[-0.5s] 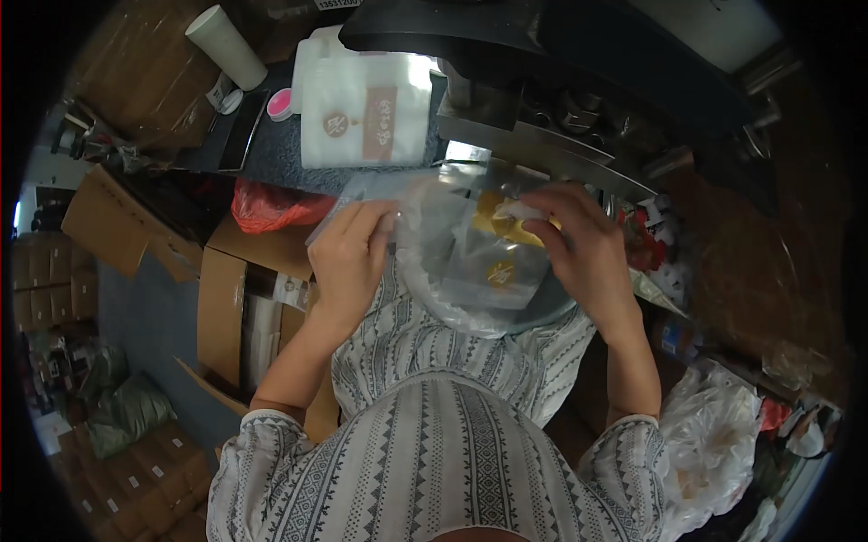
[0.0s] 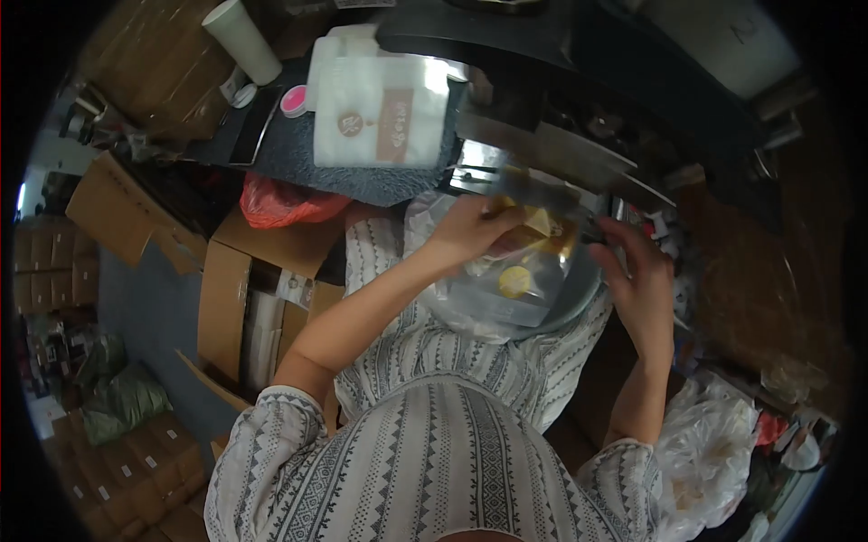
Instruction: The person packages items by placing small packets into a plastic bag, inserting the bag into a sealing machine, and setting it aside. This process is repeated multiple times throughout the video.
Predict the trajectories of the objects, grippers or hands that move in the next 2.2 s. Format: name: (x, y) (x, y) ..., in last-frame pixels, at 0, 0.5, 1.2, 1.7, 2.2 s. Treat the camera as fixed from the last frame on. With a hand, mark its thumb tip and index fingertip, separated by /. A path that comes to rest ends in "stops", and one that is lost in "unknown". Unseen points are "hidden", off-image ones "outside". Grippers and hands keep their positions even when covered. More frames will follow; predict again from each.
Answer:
clear plastic pouch with gold print: (380, 111) (375, 141) (427, 244) (526, 258) (519, 250)
small white plastic spout: hidden hidden (499, 265) (553, 194) hidden
left hand: (522, 211)/(521, 224) (416, 205)/(399, 166) (462, 278)/(461, 267) (513, 236)/(513, 239) (422, 190)/(403, 149)
right hand: (601, 251)/(610, 219) (651, 244)/(657, 228) (530, 267)/(525, 245) (598, 252)/(611, 222) (638, 241)/(642, 222)

